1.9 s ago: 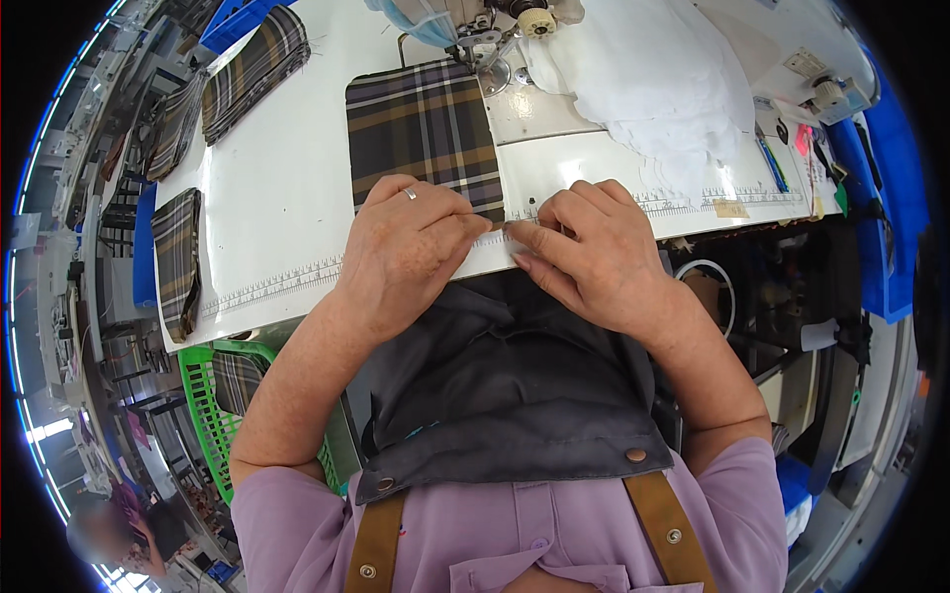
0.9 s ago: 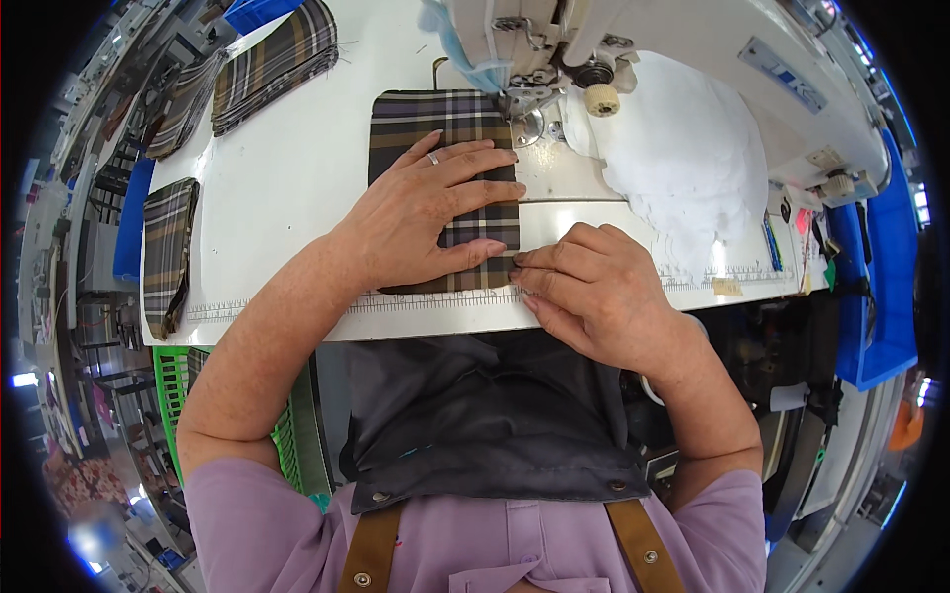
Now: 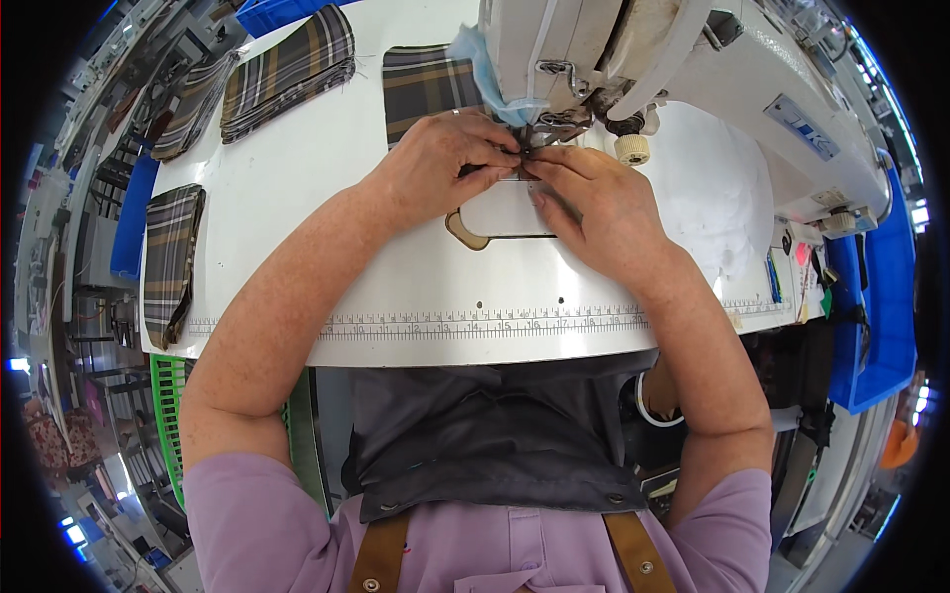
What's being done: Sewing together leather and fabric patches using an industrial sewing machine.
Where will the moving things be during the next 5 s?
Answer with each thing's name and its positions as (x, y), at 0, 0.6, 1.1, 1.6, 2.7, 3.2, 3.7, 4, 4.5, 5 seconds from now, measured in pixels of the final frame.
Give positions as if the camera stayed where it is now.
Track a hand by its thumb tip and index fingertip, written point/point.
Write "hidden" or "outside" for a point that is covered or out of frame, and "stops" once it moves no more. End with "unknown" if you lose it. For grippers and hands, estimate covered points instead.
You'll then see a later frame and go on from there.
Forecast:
plaid fabric patch: (442, 101) (412, 184) (423, 147) (415, 124) (463, 182) (447, 117) (416, 114) (413, 182) (432, 192) (429, 140)
left hand: (499, 177)/(512, 162) (505, 200)/(513, 158) (495, 206)/(510, 190) (495, 172)/(511, 152) (518, 270)/(508, 153) (499, 200)/(514, 183) (499, 172)/(513, 155) (506, 203)/(519, 168) (508, 244)/(520, 185) (492, 198)/(512, 184)
right hand: (541, 195)/(536, 169) (539, 204)/(536, 177) (533, 207)/(537, 170) (536, 203)/(536, 170) (528, 216)/(534, 166) (532, 210)/(537, 166) (534, 204)/(536, 164) (540, 201)/(543, 169) (538, 219)/(538, 191) (540, 207)/(540, 179)

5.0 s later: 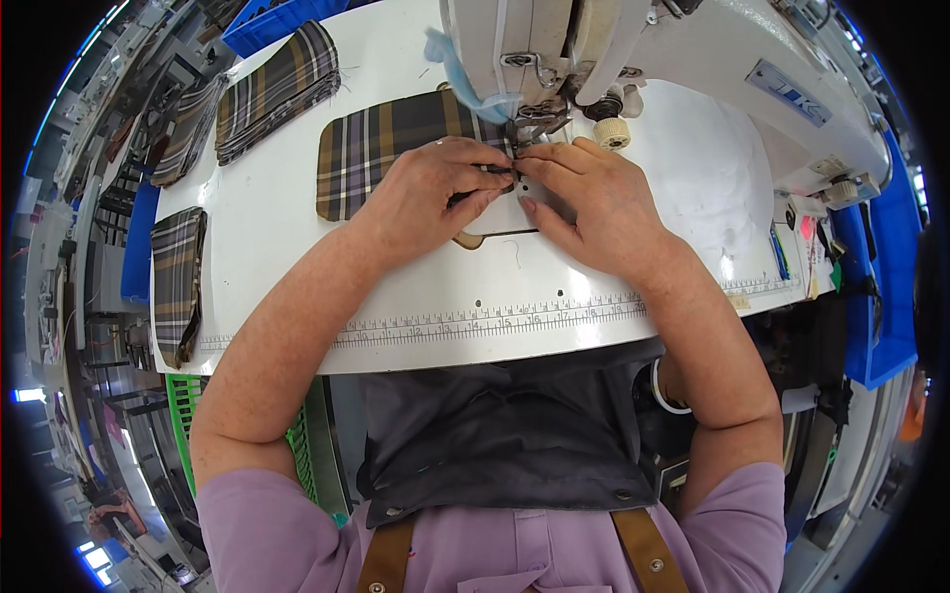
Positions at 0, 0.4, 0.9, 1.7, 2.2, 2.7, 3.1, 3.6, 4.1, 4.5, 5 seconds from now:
plaid fabric patch: (408, 145) (391, 140) (370, 172) (280, 213) (281, 86) (272, 87) stops
white lining piece: (701, 166) (701, 166) (701, 166) (701, 166) (701, 166) (701, 166) (701, 166) (698, 175) (702, 172) (702, 175) (726, 273)
left hand: (486, 196)/(505, 180) (490, 156)/(498, 141) (500, 205)/(467, 122) (253, 244)/(269, 191) (353, 76)/(316, 51) (542, 232)/(564, 211) (664, 191)/(670, 167) (662, 189)/(668, 172) (686, 196)/(692, 172) (679, 180)/(678, 171) (662, 345)/(679, 347)
right hand: (534, 201)/(532, 173) (533, 197)/(528, 164) (537, 202)/(526, 166) (480, 272)/(462, 211) (482, 282)/(461, 221) (505, 324)/(499, 296) (644, 303)/(650, 281) (646, 303)/(649, 284) (656, 298)/(659, 282) (655, 297)/(657, 282) (730, 268)/(711, 232)

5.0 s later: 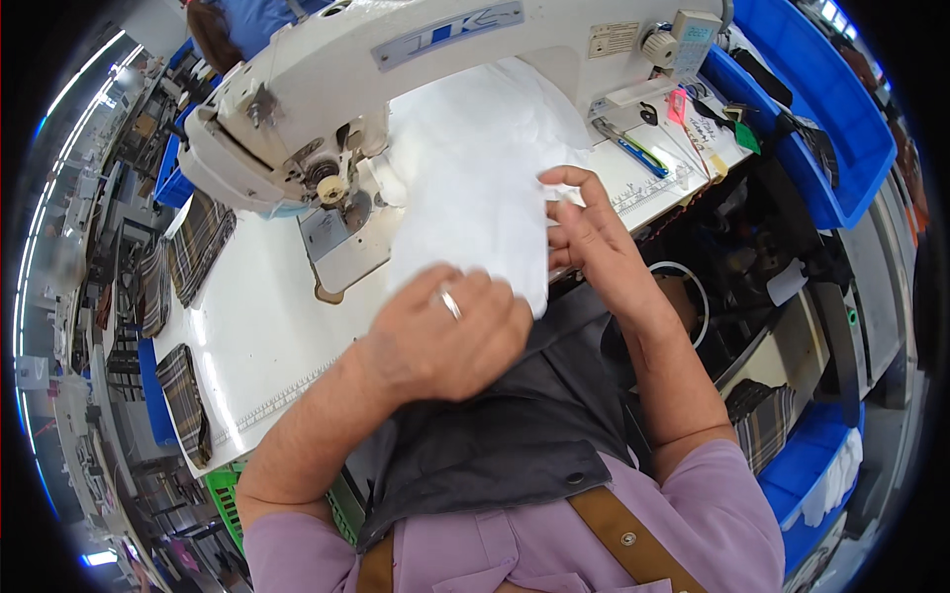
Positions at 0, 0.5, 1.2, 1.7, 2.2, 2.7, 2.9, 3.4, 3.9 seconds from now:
plaid fabric patch: (183, 403) (183, 403) (183, 403) (182, 402) (186, 398) (185, 399) (187, 398) (160, 404) (329, 338)
white lining piece: (472, 222) (326, 388) (341, 342) (343, 351) (341, 353) (342, 355) (341, 356) (340, 358) (389, 393)
left hand: (500, 310)/(511, 305) (430, 443)/(434, 434) (209, 403)/(198, 399) (182, 396)/(175, 398) (190, 400)/(188, 404) (201, 393)/(195, 398) (206, 394)/(200, 400) (169, 390)/(161, 387) (377, 353)/(368, 334)
right hand: (550, 205)/(534, 183) (346, 316)/(321, 301) (368, 285)/(352, 260) (363, 282)/(357, 267) (362, 285)/(355, 270) (361, 287)/(355, 272) (362, 287)/(355, 271) (364, 289)/(354, 272) (337, 289)/(380, 290)

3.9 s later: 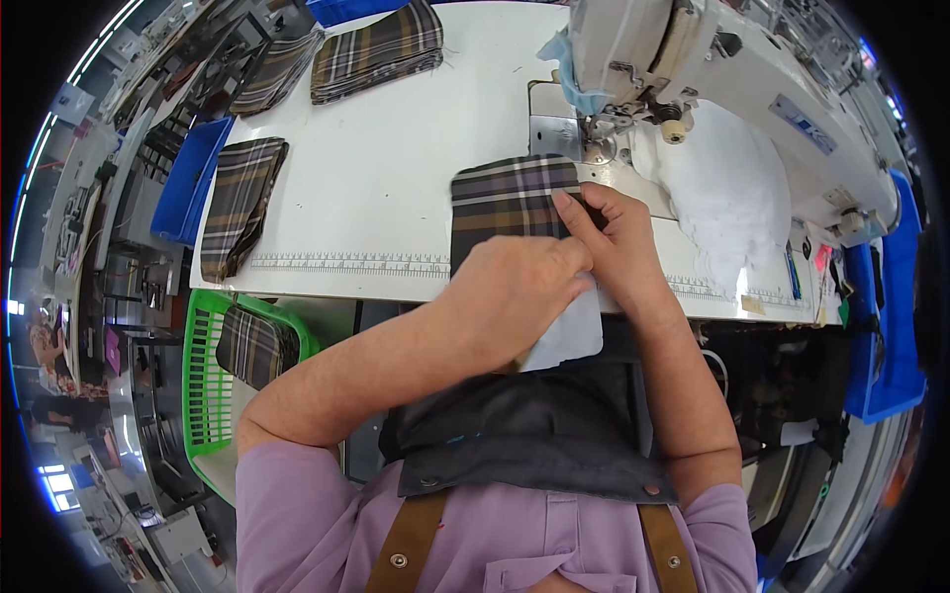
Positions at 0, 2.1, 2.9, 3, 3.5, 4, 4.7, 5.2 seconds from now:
plaid fabric patch: (517, 237) (517, 254) (529, 215) (529, 217) (540, 207) (548, 187) stops
left hand: (561, 284)/(568, 261) (556, 163)/(550, 159) (573, 134)/(565, 120) (571, 134)/(563, 121) (561, 170)/(562, 143) (564, 268)/(578, 257) (556, 287)/(577, 274) (554, 291)/(580, 267)
right hand: (552, 200)/(580, 228) (585, 214)/(573, 190) (607, 188)/(591, 170) (608, 188)/(591, 170) (602, 191)/(588, 166) (601, 288)/(615, 252) (594, 312)/(603, 294) (601, 303)/(606, 293)

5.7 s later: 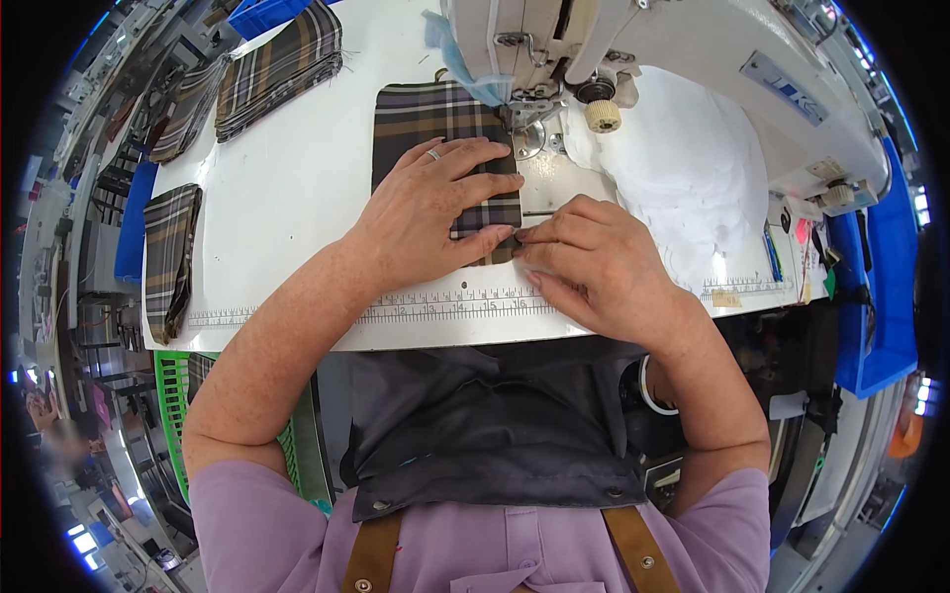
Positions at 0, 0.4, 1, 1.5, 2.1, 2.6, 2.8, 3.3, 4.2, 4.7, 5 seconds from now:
plaid fabric patch: (444, 170) (440, 113) (400, 153) (408, 171) (398, 118) (461, 226) (454, 220) (447, 162) (420, 90) (398, 164) (400, 174)
left hand: (496, 232)/(514, 177) (486, 199)/(501, 174) (485, 158)/(497, 139) (479, 223)/(493, 184) (477, 161)/(494, 147) (500, 215)/(497, 144) (495, 233)/(480, 124) (495, 251)/(495, 141) (486, 153)/(496, 139) (495, 173)/(499, 138) (500, 201)/(495, 134)
right hand: (535, 278)/(537, 265) (535, 204)/(528, 192) (530, 178)/(524, 149) (534, 191)/(524, 168) (533, 184)/(521, 154) (527, 189)/(522, 153) (521, 203)/(519, 154) (519, 206)/(521, 146) (520, 199)/(522, 147) (524, 194)/(526, 152) (526, 196)/(524, 159)

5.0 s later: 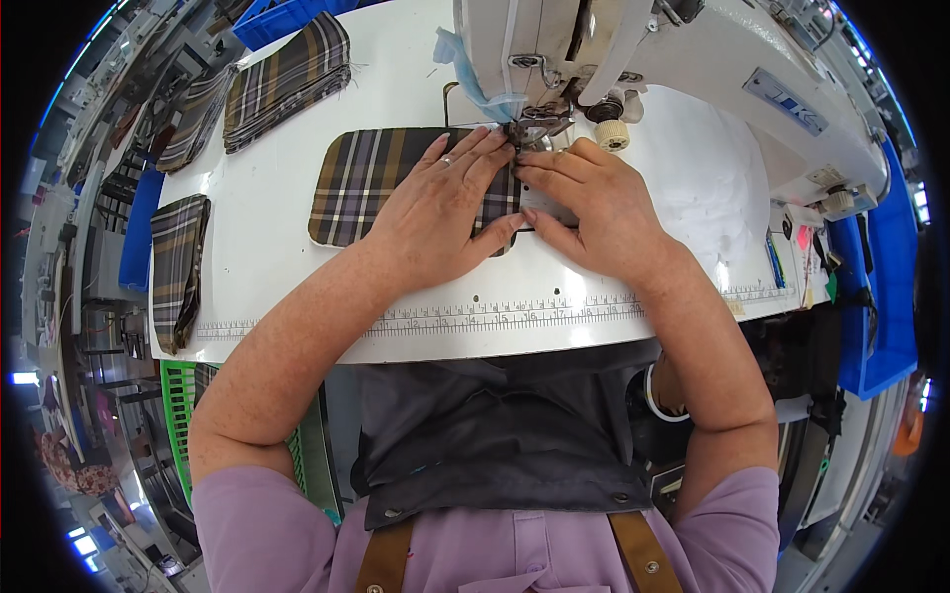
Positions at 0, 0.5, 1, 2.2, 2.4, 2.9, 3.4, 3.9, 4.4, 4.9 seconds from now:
plaid fabric patch: (410, 188) (414, 148) (397, 134) (393, 260) (412, 299) (250, 44) (288, 78) stops
left hand: (509, 215)/(503, 148) (498, 197)/(504, 169) (492, 158)/(503, 141) (425, 357)/(409, 265) (414, 359)/(436, 317) (248, 64)/(263, 33) (383, 164)/(389, 129) (653, 202)/(663, 186) (643, 168)/(645, 160) (660, 151)/(662, 141)
right hand: (535, 210)/(532, 173) (537, 206)/(530, 168) (535, 203)/(530, 166) (461, 290)/(455, 191) (468, 273)/(460, 183) (478, 233)/(462, 185) (466, 267)/(462, 216) (658, 284)/(670, 272) (667, 281)/(677, 272) (675, 262)/(683, 252)

